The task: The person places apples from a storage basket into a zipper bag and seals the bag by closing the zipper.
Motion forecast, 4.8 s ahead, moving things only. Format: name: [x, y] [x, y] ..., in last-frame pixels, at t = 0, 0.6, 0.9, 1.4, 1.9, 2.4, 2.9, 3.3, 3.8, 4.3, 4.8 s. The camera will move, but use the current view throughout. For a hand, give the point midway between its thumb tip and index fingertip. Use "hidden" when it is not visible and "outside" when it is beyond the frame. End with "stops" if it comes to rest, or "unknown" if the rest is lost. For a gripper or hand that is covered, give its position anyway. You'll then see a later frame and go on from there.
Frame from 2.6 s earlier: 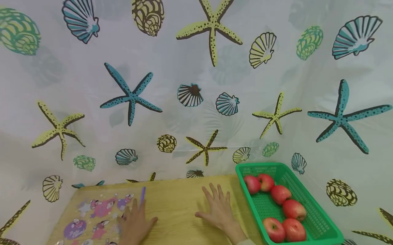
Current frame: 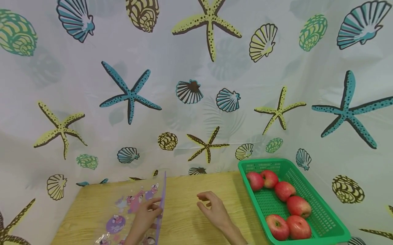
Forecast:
clear printed zipper bag: [131, 214] [146, 215] [153, 214] [158, 214] [160, 213] [166, 214] [172, 212] [166, 211] [169, 211] [176, 215] [178, 215]
left hand: [166, 199] [177, 198] [182, 198] [187, 198] [187, 198] [180, 195] [168, 189] [161, 186] [163, 189] [174, 192] [185, 197]
right hand: [198, 195] [189, 196] [188, 196] [188, 195] [191, 195] [195, 196] [200, 195] [203, 195] [200, 196] [198, 195] [195, 196]

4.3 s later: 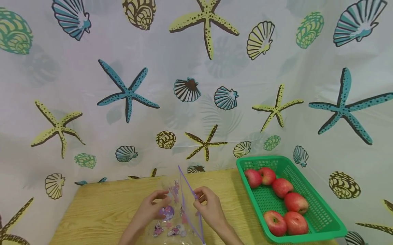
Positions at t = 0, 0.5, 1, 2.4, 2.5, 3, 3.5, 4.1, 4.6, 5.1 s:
clear printed zipper bag: [174, 212] [176, 212] [172, 210] [160, 208] stops
left hand: [173, 190] [184, 195] [169, 190] [162, 184] stops
right hand: [196, 193] [193, 194] [200, 193] [225, 189] [234, 189] [261, 196] [264, 205] [261, 211] [264, 216] [264, 217]

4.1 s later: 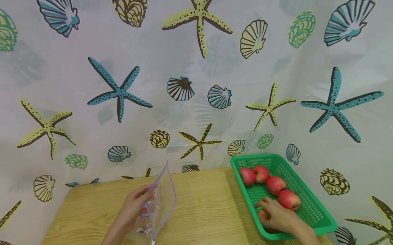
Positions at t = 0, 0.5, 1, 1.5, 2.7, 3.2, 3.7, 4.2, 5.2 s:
clear printed zipper bag: [155, 208] [155, 209] [155, 209] [155, 210] [162, 212] [167, 212] [164, 218] [162, 219] [166, 216]
red apple: [268, 220] [267, 219] [266, 219] [266, 213] [229, 195] [198, 194] [178, 200] [176, 213] [169, 216]
left hand: [158, 185] [158, 186] [158, 185] [159, 186] [166, 188] [170, 188] [169, 186] [169, 186] [166, 186]
right hand: [255, 209] [258, 213] [258, 214] [259, 210] [223, 191] [194, 192] [176, 198] [179, 194] [228, 188]

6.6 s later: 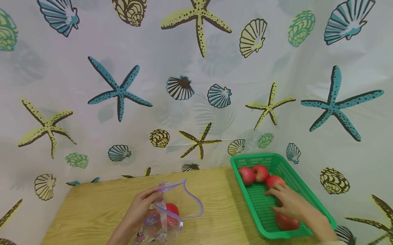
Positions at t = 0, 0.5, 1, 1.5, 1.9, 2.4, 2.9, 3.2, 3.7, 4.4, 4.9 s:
red apple: [287, 220] [287, 220] [285, 218] [285, 219] [285, 219] [284, 218] [278, 206] [274, 202] [268, 196] [252, 193] [238, 190]
right hand: [265, 199] [270, 205] [273, 209] [274, 213] [276, 215] [275, 214] [269, 203] [265, 198] [260, 193] [247, 189] [233, 186]

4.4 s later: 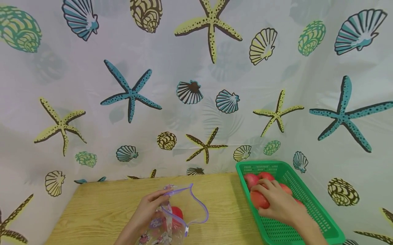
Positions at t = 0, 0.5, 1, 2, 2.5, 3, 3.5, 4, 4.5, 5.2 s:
red apple: [174, 217] [175, 217] [175, 218] [166, 223] [160, 229] [161, 232] [156, 233] stops
red apple: [260, 198] [246, 195] [229, 193] [192, 204] [186, 200] [182, 209] [174, 215] stops
left hand: [173, 187] [173, 187] [174, 187] [176, 184] [172, 181] [168, 179] [163, 177] [163, 180] stops
right hand: [253, 195] [239, 192] [224, 193] [187, 204] [183, 199] [182, 194] [205, 185] [236, 181] [265, 183] [283, 187]

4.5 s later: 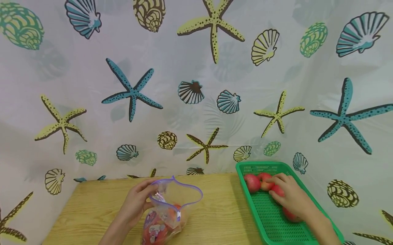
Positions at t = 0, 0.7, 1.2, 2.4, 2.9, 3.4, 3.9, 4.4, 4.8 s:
red apple: [293, 213] [293, 213] [293, 213] hidden hidden hidden [277, 197] [267, 190] [254, 188]
right hand: [265, 184] [283, 188] [285, 198] unknown

